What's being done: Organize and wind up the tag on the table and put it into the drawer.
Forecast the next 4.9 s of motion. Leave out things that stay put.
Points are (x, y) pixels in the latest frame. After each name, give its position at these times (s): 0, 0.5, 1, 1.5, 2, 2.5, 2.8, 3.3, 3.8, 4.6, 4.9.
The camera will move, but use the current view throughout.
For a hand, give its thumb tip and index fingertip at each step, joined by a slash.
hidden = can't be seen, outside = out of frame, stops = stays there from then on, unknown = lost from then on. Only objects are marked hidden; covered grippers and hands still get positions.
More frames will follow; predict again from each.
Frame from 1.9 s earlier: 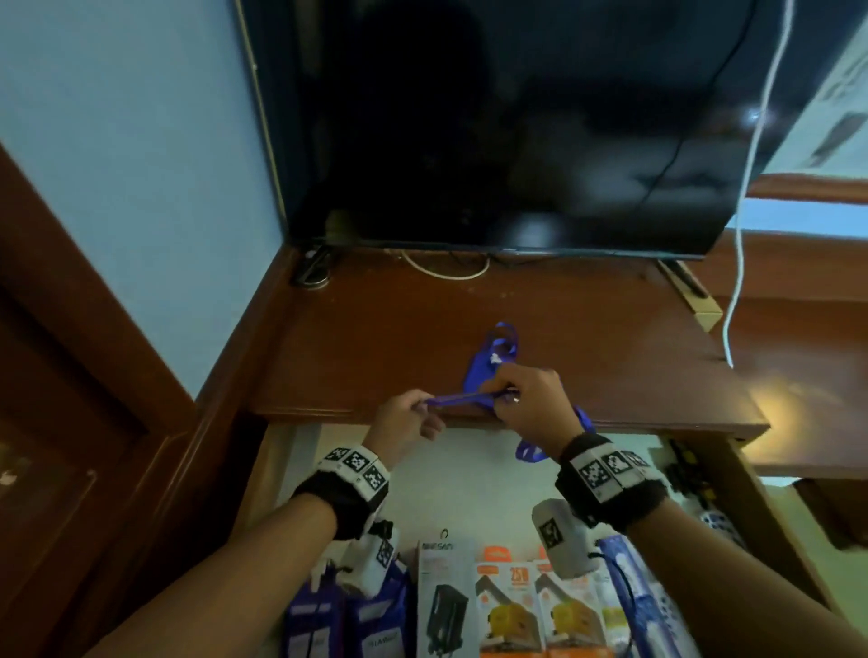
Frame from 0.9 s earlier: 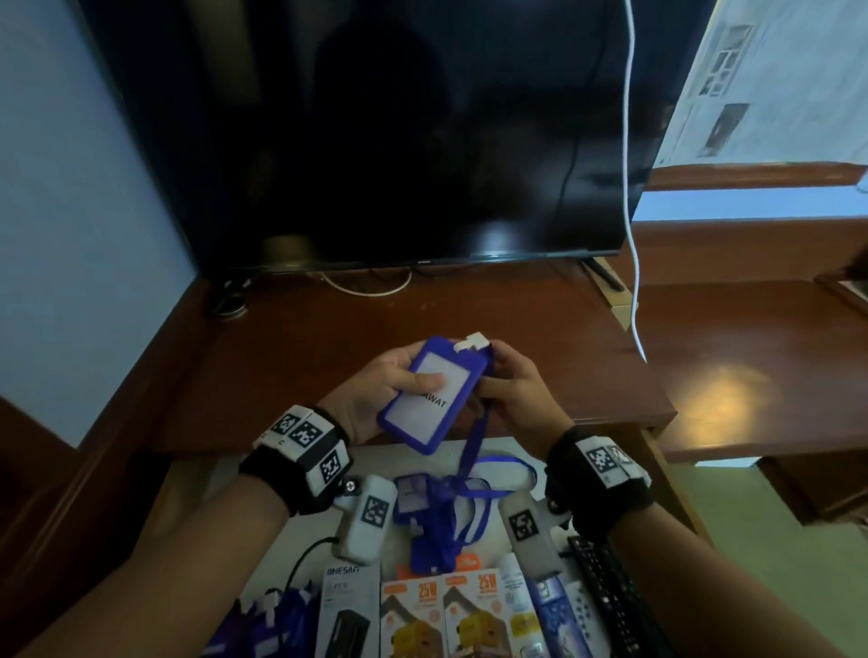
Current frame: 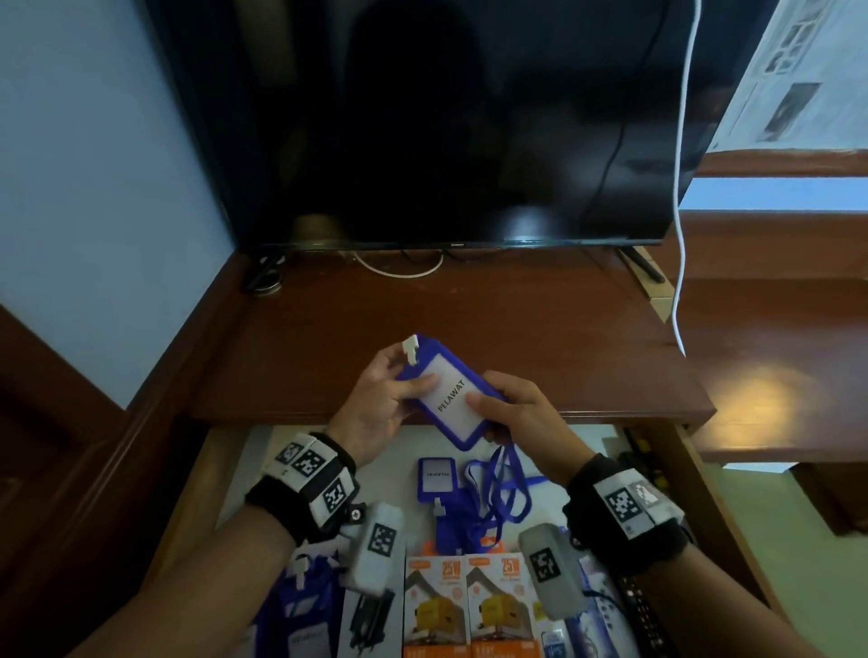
blue visitor tag with lanyard: (449, 393) (459, 439) (453, 450) (398, 362) (419, 393) (430, 489) (433, 437) (410, 386) (415, 442) (318, 388) (266, 445)
left hand: (437, 378)/(420, 343) (438, 445)/(447, 432) (437, 452)/(435, 453) (389, 375)/(399, 373) (411, 406)/(412, 408) (419, 485)/(412, 487) (420, 441)/(432, 440) (403, 393)/(404, 395) (411, 440)/(403, 447) (346, 393)/(368, 377) (296, 445)/(307, 432)
right hand: (470, 393)/(466, 407) (479, 408)/(492, 422) (476, 418)/(484, 432) (473, 432)/(492, 453) (455, 418)/(468, 449) (466, 427)/(467, 453) (472, 442)/(466, 457) (440, 434)/(449, 468) (435, 438)/(442, 471) (371, 412)/(372, 425) (359, 455)/(362, 485)

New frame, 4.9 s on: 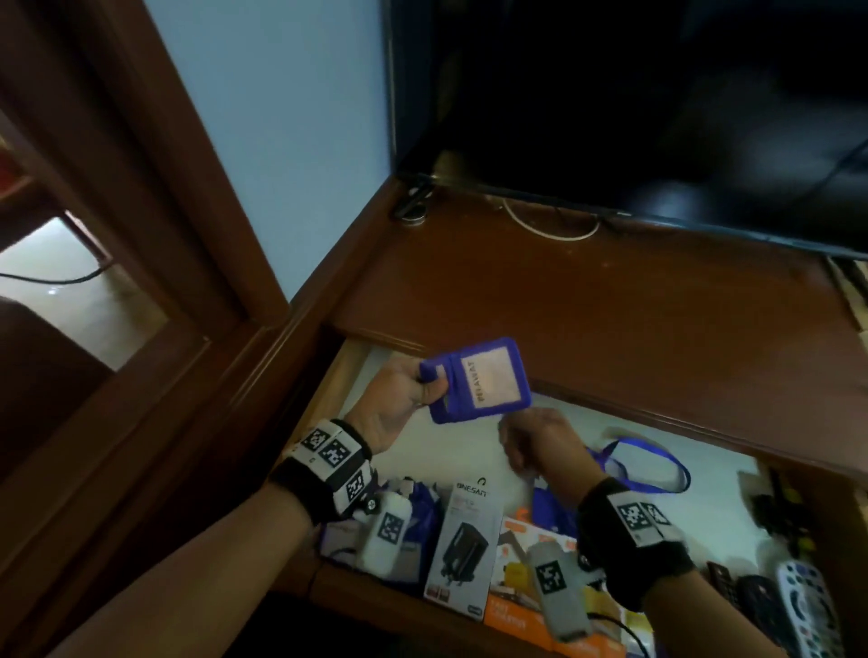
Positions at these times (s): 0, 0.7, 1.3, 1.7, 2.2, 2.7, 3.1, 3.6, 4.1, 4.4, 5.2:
blue visitor tag with lanyard: (476, 380) (352, 511) (353, 537) (465, 555) stops
blue visitor tag with lanyard: (541, 453) (541, 453) (536, 440) (573, 401) (639, 371) (677, 308) (645, 368) (624, 445) (615, 439) (637, 407) (604, 361)
left hand: (450, 381)/(463, 372) (347, 495)/(345, 487) (367, 499)/(366, 488) (564, 386)/(565, 344) (658, 346)/(654, 346) (667, 278)/(668, 280) (644, 353)/(624, 324) (625, 425)/(653, 377) (600, 433)/(601, 420) (619, 396)/(622, 387) (586, 371)/(584, 364)
right hand: (504, 410)/(506, 441) (526, 486)/(520, 464) (548, 439)/(538, 444) (593, 376)/(579, 393) (679, 378)/(685, 371) (747, 327)/(753, 342) (674, 355)/(663, 359) (625, 407)/(624, 414) (634, 431)/(651, 445) (661, 416)/(661, 428) (665, 427)/(666, 450)

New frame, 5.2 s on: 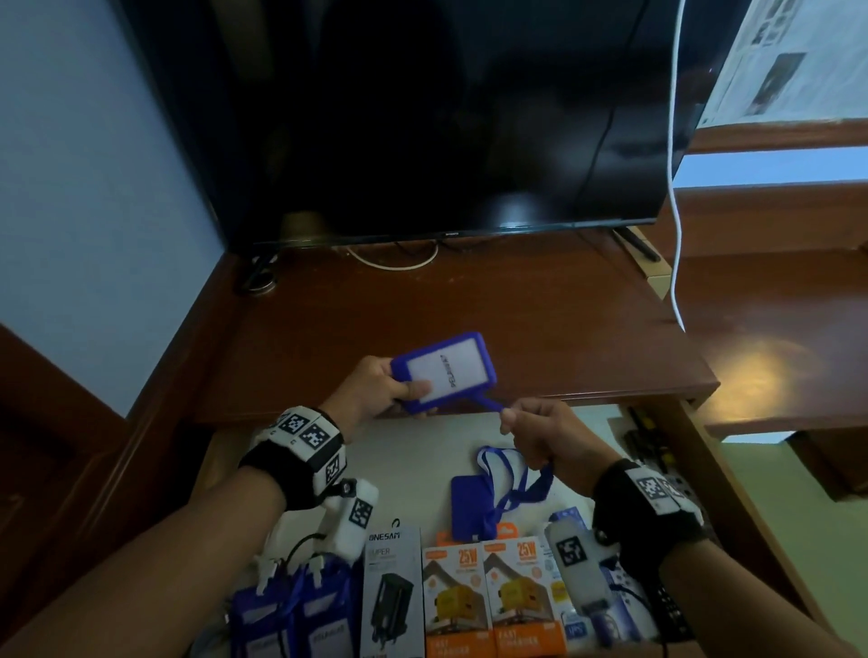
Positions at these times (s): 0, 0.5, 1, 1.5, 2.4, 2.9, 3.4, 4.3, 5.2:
blue visitor tag with lanyard: (445, 372) (432, 421) (449, 498) (459, 456) (454, 494) (441, 544) (418, 444) (291, 540) (304, 624)
left hand: (429, 386)/(429, 380) (423, 431)/(410, 428) (431, 488)/(434, 484) (432, 455)/(441, 449) (439, 493)/(430, 488) (423, 522)/(432, 511) (407, 441)/(414, 425) (297, 529)/(290, 531) (330, 606)/(332, 569)
right hand: (496, 413)/(508, 432) (454, 432)/(450, 457) (485, 421)/(484, 443) (481, 465)/(481, 481) (452, 481)/(461, 505) (445, 485)/(460, 509) (429, 437)/(423, 444) (439, 482)/(434, 491) (438, 530)/(478, 480)

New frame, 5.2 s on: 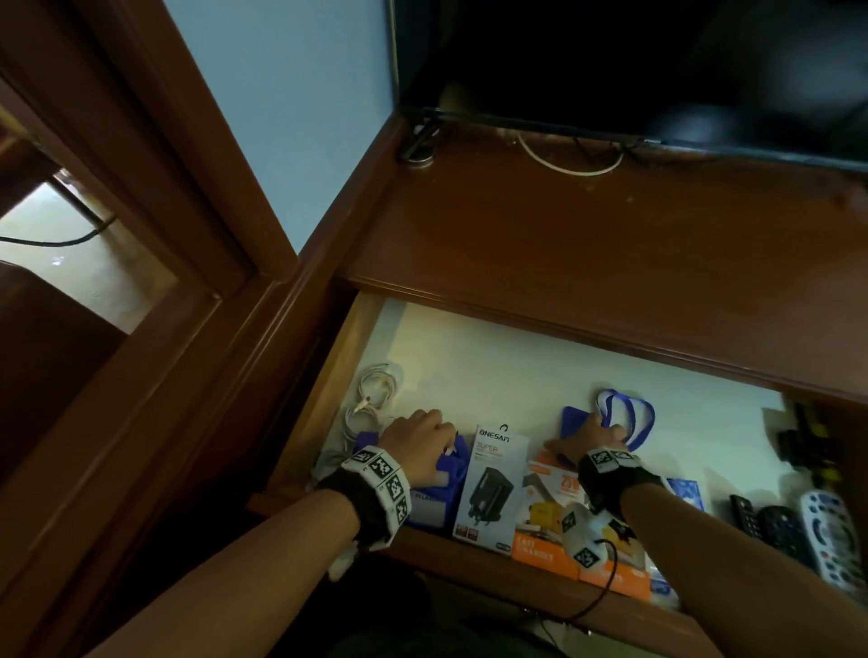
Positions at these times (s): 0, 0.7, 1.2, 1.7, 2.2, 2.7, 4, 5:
blue visitor tag with lanyard: (576, 427) (578, 397) (630, 393) (628, 327) (608, 345) (646, 336) (636, 388) (607, 315)
left hand: (442, 473)/(447, 445) (565, 413)/(576, 370) (612, 393)/(613, 380) (613, 338)/(604, 326) (594, 351)/(583, 334) (633, 341)/(630, 332) (615, 375)/(599, 371) (585, 320)/(574, 319)
right hand: (543, 449)/(594, 419) (595, 416)/(585, 404) (638, 421)/(640, 424) (668, 378)/(663, 393) (676, 384)/(670, 381) (685, 350)/(676, 377) (641, 382)/(633, 390) (642, 376)/(630, 398)

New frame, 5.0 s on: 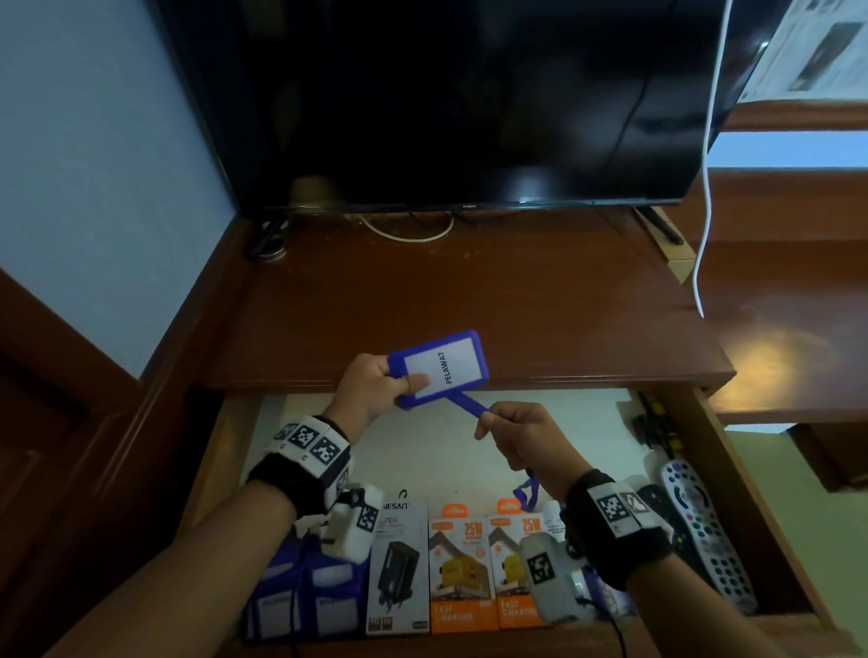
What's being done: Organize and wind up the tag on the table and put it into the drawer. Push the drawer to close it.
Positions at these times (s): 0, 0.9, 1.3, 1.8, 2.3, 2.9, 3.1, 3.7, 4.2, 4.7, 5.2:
blue visitor tag with lanyard: (438, 369) (474, 463) (461, 379) (423, 430) (392, 493) (352, 424) (347, 452) (321, 575) (299, 571) (274, 538) (285, 509)
left hand: (427, 377)/(421, 377) (457, 446)/(459, 457) (433, 389)/(447, 388) (400, 431)/(390, 450) (339, 486)/(345, 487) (258, 456)/(284, 441) (251, 477)/(271, 466) (270, 552)/(249, 563) (287, 566)/(279, 563) (352, 587)/(353, 533) outside/(409, 627)
right hand: (485, 414)/(479, 437) (487, 426)/(497, 446) (476, 421)/(483, 446) (407, 456)/(409, 480) (363, 456)/(379, 484) (288, 458)/(291, 479) (272, 486)/(275, 506) (476, 566)/(481, 594) (495, 612)/(508, 631) (497, 649)/(516, 656) outside/(528, 622)

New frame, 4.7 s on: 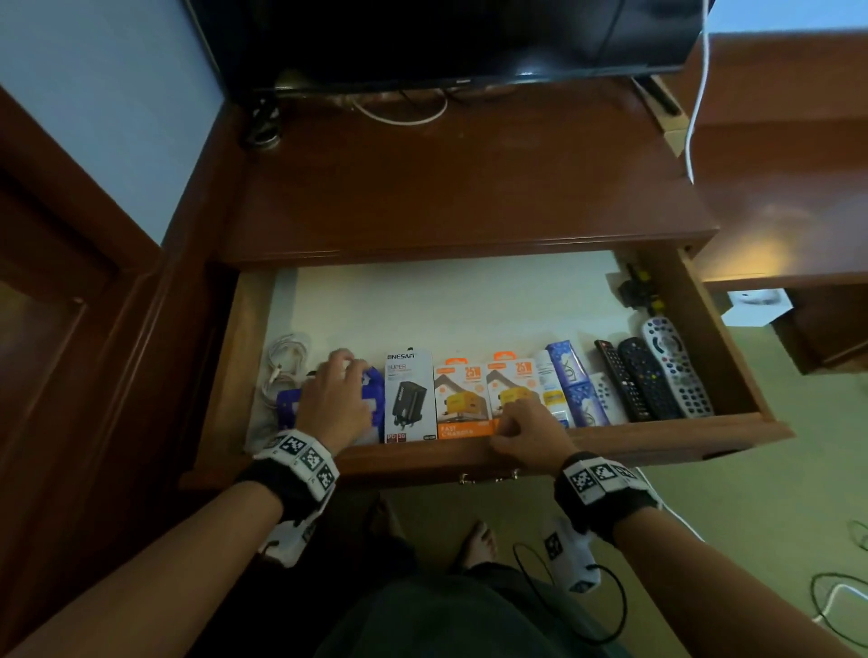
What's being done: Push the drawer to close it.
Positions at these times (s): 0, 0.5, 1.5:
blue visitor tag with lanyard: (298, 407) (305, 383) (305, 383)
wide wooden drawer: (472, 360) (470, 360) (472, 321)
left hand: (371, 404)/(369, 365) (442, 473)/(421, 438) (412, 376)/(413, 346)
right hand: (493, 443)/(508, 442) (514, 474)/(519, 431) (495, 376)/(482, 314)

